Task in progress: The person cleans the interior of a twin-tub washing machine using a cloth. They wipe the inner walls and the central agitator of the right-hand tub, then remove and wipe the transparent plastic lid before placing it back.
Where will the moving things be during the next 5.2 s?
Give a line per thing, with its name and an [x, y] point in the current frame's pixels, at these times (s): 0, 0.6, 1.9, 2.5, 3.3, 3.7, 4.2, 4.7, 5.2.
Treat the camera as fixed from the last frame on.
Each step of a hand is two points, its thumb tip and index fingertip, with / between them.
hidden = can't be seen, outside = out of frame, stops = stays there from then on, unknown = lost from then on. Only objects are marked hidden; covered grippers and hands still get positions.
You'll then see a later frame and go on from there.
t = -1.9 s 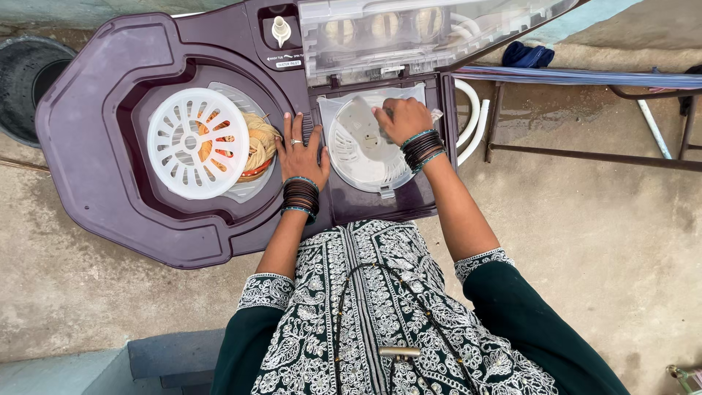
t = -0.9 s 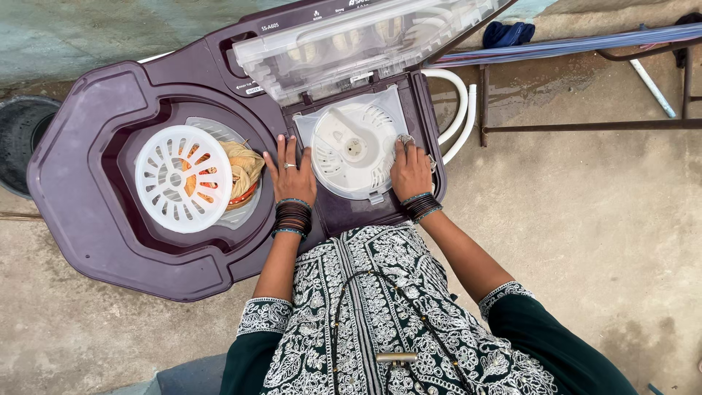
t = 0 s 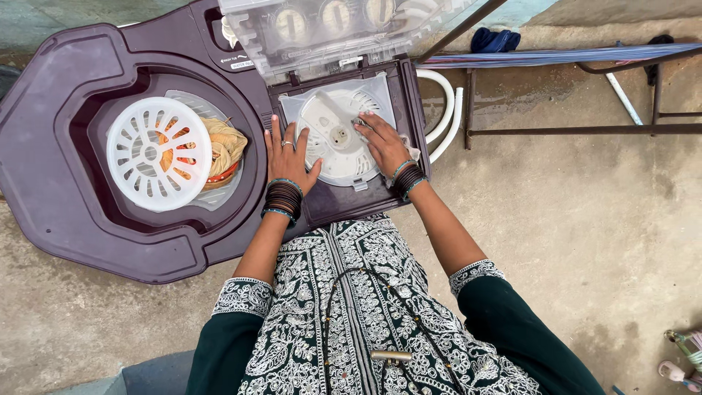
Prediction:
grey cleaning cloth: [407, 150] [409, 152] [355, 130] [363, 149] [361, 156] [356, 159] [380, 180] [357, 173] [391, 158]
left hand: [319, 162]/[303, 129] [308, 153]/[300, 129] [291, 155]/[286, 111] [293, 154]/[290, 112] [295, 151]/[293, 113] [294, 151]/[291, 113] [295, 154]/[296, 120] [296, 145]/[295, 120] [300, 149]/[299, 126]
right hand: [372, 145]/[357, 126] [376, 153]/[373, 133] [291, 116]/[285, 107] [315, 151]/[299, 138] [326, 182]/[308, 175] [324, 195]/[311, 183] [407, 199]/[398, 194] [325, 212]/[313, 205] [423, 169]/[419, 169]

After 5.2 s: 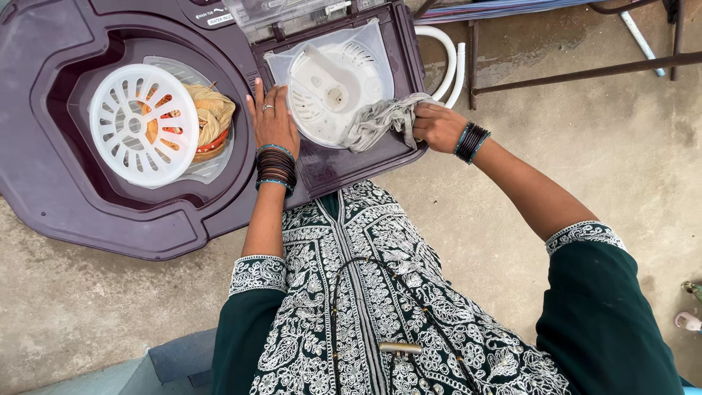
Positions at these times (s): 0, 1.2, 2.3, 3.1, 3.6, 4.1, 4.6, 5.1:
grey cleaning cloth: [386, 121] [363, 137] [364, 103] [363, 36] [392, 107] [406, 53] [324, 14] [345, 25]
small translucent spin-tub lid: [333, 87] [333, 87] [333, 87] [323, 94] [326, 84] [336, 30] outside outside
left hand: [286, 112]/[282, 86] [284, 108]/[279, 87] [316, 125]/[320, 105] [353, 158]/[346, 138] [349, 139]/[352, 128] outside outside outside
right hand: [420, 130]/[415, 131] [384, 128]/[395, 134] [459, 82]/[458, 96] [367, 69]/[372, 36] [403, 117]/[408, 120] [399, 108]/[421, 62] [322, 43]/[328, 10] [299, 54]/[294, 26]

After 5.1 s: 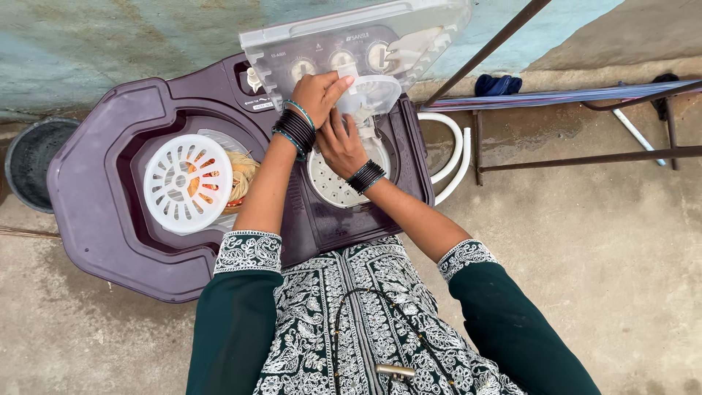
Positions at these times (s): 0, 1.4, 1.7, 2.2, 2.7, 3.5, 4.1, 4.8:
grey cleaning cloth: [358, 118] [349, 105] [375, 97] [378, 124] [403, 97] [386, 114] [333, 165] [348, 119]
small translucent spin-tub lid: [360, 101] [355, 105] [349, 106] [352, 104] [351, 103] [350, 107] [345, 106] [352, 109]
left hand: [350, 80]/[332, 96] [316, 97]/[315, 87] [317, 96]/[317, 86] [316, 92]/[315, 83] [317, 94]/[315, 84] [302, 136]/[291, 106] [327, 153]/[281, 107] [322, 160]/[288, 111]
right hand: [320, 139]/[317, 118] [367, 113]/[367, 101] [378, 105]/[390, 97] [378, 114]/[378, 116] [415, 77]/[412, 95] [361, 124]/[366, 118] [343, 153]/[339, 152] [326, 163]/[311, 136]

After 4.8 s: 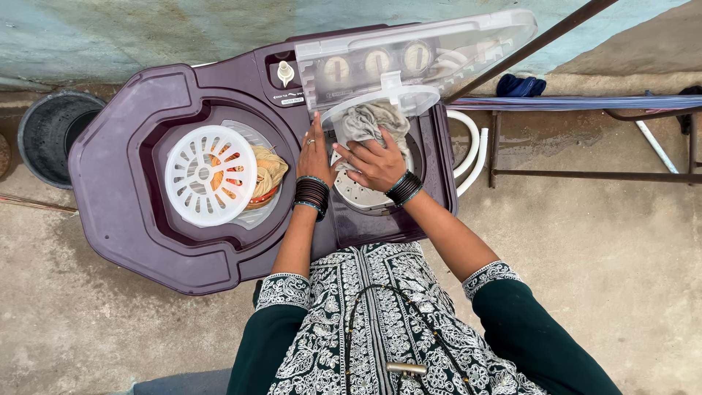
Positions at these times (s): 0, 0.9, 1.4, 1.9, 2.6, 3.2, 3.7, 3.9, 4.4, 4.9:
grey cleaning cloth: [374, 124] [373, 162] [379, 163] [410, 144] [415, 138] [398, 120] [377, 131] [373, 125] [387, 134] [418, 139]
small translucent spin-tub lid: [376, 112] [376, 116] [376, 114] [376, 119] [375, 119] [386, 116] [387, 126] [379, 114] [378, 116] [379, 120]
left hand: [343, 162]/[313, 112] [356, 157]/[315, 113] [357, 159]/[315, 113] [356, 160]/[315, 114] [356, 163]/[314, 116] [335, 159]/[322, 117] [336, 149]/[328, 121] [337, 151]/[319, 119] [345, 154]/[317, 117] [346, 154]/[318, 116]
right hand: [349, 167]/[336, 140] [408, 129]/[388, 123] [404, 141]/[389, 133] [429, 135]/[415, 127] [418, 135]/[407, 129] [350, 161]/[354, 126] [344, 166]/[339, 152] [343, 168]/[343, 161] [377, 165]/[376, 137] [425, 151]/[428, 133]

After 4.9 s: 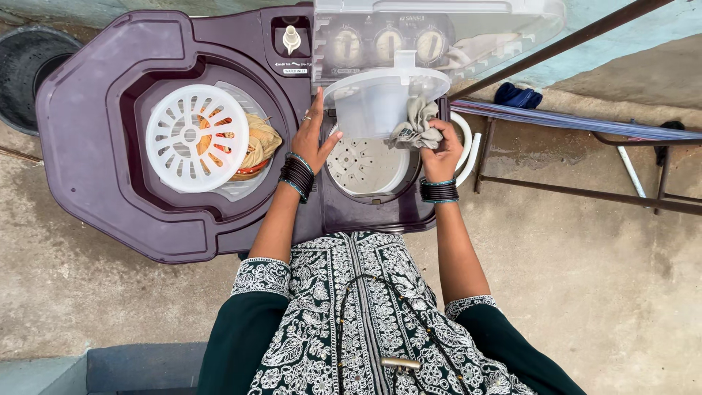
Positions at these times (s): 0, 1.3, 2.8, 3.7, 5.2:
grey cleaning cloth: [417, 126] [356, 147] [349, 134] [356, 145] [386, 184]
right hand: [422, 140]/[428, 121] [381, 136]/[372, 125] [380, 122]/[358, 109] [377, 130]/[360, 125] [411, 180]/[398, 168]

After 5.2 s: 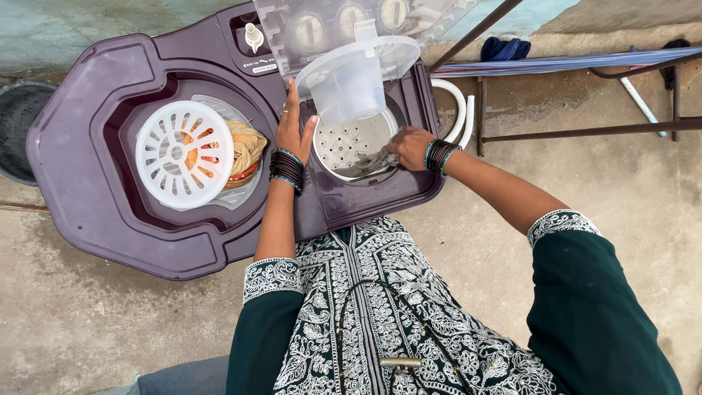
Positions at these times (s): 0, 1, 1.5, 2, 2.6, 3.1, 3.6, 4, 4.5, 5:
grey cleaning cloth: [376, 162] [347, 169] [315, 133] [309, 112] [308, 117] [309, 114] [309, 115] [313, 122] [313, 124] [328, 150]
left hand: [315, 114]/[289, 79] [298, 124]/[289, 88] [301, 131]/[297, 99] [304, 128]/[291, 97] [302, 127]/[291, 96] [305, 128]/[292, 98] [305, 127]/[291, 96] [307, 129]/[293, 97] [306, 131]/[294, 100] [312, 131]/[297, 100]
right hand: [401, 155]/[386, 144] [358, 182]/[352, 168] [314, 147]/[313, 131] [302, 132]/[316, 107] [302, 130]/[310, 99] [300, 129]/[309, 96] [301, 127]/[309, 92] [302, 141]/[314, 110] [303, 139]/[316, 109] [324, 175]/[324, 149]

